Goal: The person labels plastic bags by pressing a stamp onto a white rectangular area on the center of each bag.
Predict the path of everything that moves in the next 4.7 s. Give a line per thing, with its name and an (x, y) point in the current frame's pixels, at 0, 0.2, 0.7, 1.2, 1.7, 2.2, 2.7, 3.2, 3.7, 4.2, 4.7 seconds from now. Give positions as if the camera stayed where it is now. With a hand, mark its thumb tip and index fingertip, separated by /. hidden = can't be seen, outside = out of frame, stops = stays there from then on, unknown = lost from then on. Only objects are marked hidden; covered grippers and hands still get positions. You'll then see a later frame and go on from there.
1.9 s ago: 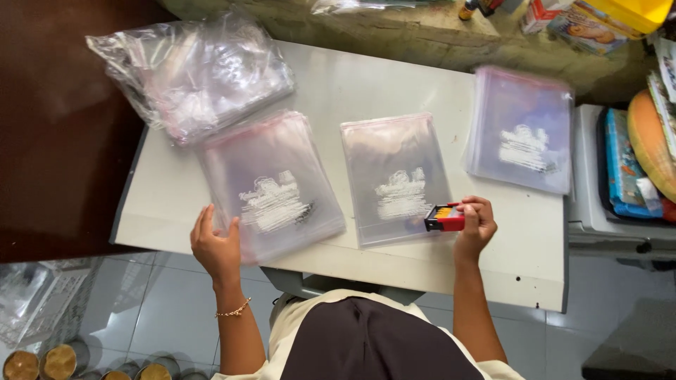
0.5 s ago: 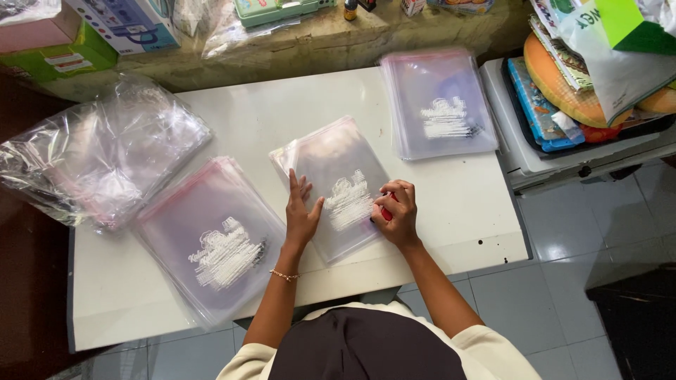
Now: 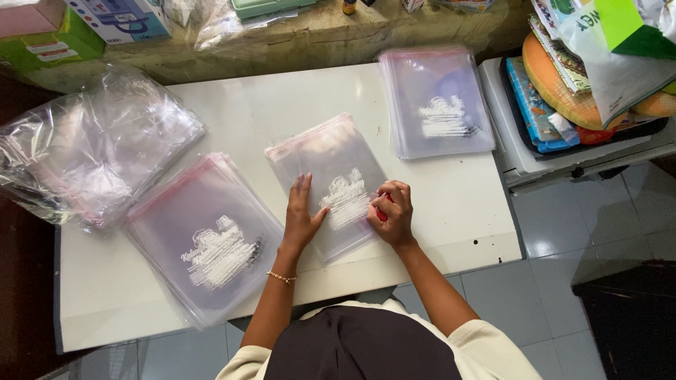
red and black self-inking stamp: (381, 208) (380, 208) (380, 210) (385, 208) (427, 192) (422, 201) (416, 204) (415, 211) (398, 209) (380, 200) (379, 201)
clear plastic bag with white print: (330, 188) (330, 188) (330, 188) (331, 183) (327, 181) (215, 235) (208, 235) stops
left hand: (328, 211)/(310, 173) (329, 211)/(313, 174) (329, 213)/(315, 176) (323, 206)/(306, 179) (309, 208)/(286, 177) (195, 260)/(168, 241) (183, 250)/(156, 240) (177, 248)/(161, 241) (193, 228)/(181, 219) (305, 179)/(284, 164) (308, 180)/(266, 164)
right hand: (369, 204)/(374, 208) (370, 205)/(373, 209) (367, 206)/(372, 209) (375, 205)/(378, 208) (455, 175)/(446, 182) (447, 185)/(439, 190) (440, 194)/(433, 190) (438, 204)/(432, 201) (397, 202)/(400, 200) (363, 201)/(366, 199) (363, 201)/(369, 202)

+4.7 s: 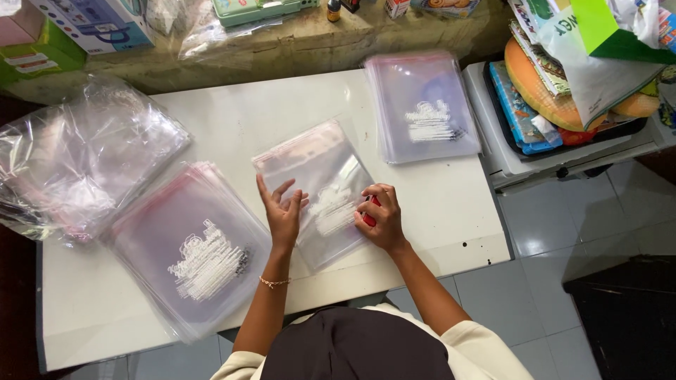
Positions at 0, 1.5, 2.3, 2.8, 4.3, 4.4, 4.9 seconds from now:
red and black self-inking stamp: (370, 212) (366, 213) (414, 206) (405, 211) (373, 213) stops
clear plastic bag with white print: (318, 194) (318, 195) (299, 199) (209, 243) (192, 250) stops
left hand: (298, 192)/(254, 177) (294, 194)/(280, 179) (252, 204)/(237, 178) (164, 261)/(130, 252) (294, 193)/(276, 181) (293, 195)/(279, 182) (298, 191)/(293, 171)
right hand: (354, 212)/(359, 213) (356, 213)/(360, 215) (439, 190)/(427, 197) (425, 198)/(416, 199) (356, 214)/(360, 213) stops

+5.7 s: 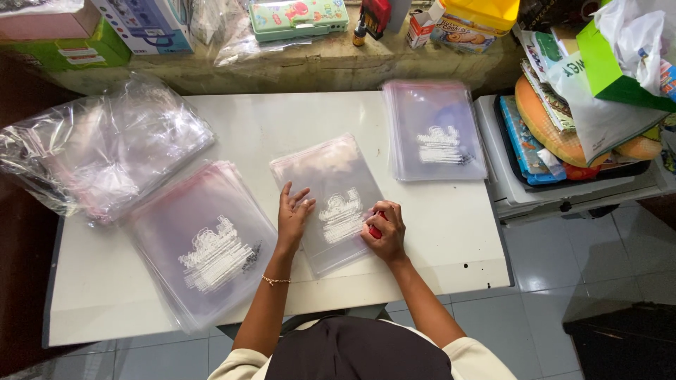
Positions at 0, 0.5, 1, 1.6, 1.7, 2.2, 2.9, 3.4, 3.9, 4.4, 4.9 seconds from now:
red and black self-inking stamp: (375, 226) (382, 225) (390, 229) (355, 205) (367, 212) (562, 346) (424, 228) (384, 223) stops
clear plastic bag with white print: (330, 204) (330, 207) (242, 248) (213, 252) (210, 253) (212, 240) stops
left hand: (305, 202)/(286, 182) (301, 209)/(290, 181) (199, 239)/(160, 217) (160, 254)/(119, 238) (160, 251)/(119, 237) (198, 245)/(168, 227) (267, 206)/(251, 190) (308, 246)/(287, 224) (305, 274)/(292, 243) (374, 299)/(375, 277) (333, 241)/(323, 223)
right hand: (364, 223)/(368, 226) (373, 221)/(374, 222) (386, 211)/(385, 192) (330, 203)/(327, 181) (339, 204)/(341, 184) (561, 324)/(585, 330) (418, 221)/(422, 201) (370, 219)/(370, 211) (368, 219)/(369, 212) (369, 216)/(372, 212) (367, 220)/(370, 217)

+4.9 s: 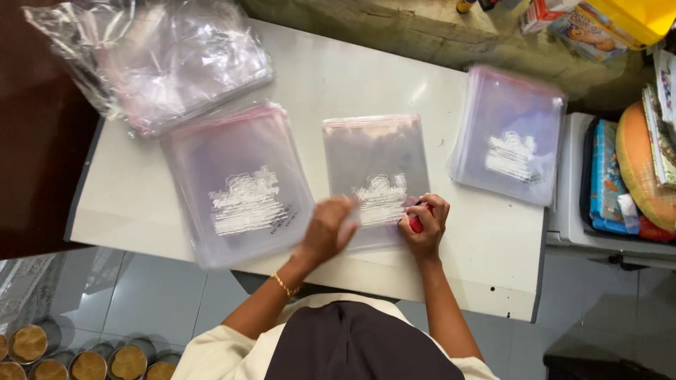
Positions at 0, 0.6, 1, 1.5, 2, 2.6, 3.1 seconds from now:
red and black self-inking stamp: (417, 218) (413, 220) (420, 217) (466, 230) (449, 234) (435, 230) (417, 219)
clear plastic bag with white print: (376, 179) (376, 179) (373, 179) (358, 179) (244, 190) (241, 182) (241, 182)
left hand: (361, 224)/(357, 202) (353, 184)/(354, 162) (371, 194)/(370, 153) (333, 182)/(339, 164) (214, 202)/(197, 177) (248, 198)/(232, 184) (269, 196)/(259, 183)
right hand: (403, 213)/(407, 212) (402, 215)/(406, 215) (410, 212)/(416, 210) (498, 229)/(493, 230) (473, 227)/(471, 228) (441, 217)/(444, 216) (407, 205)/(412, 206)

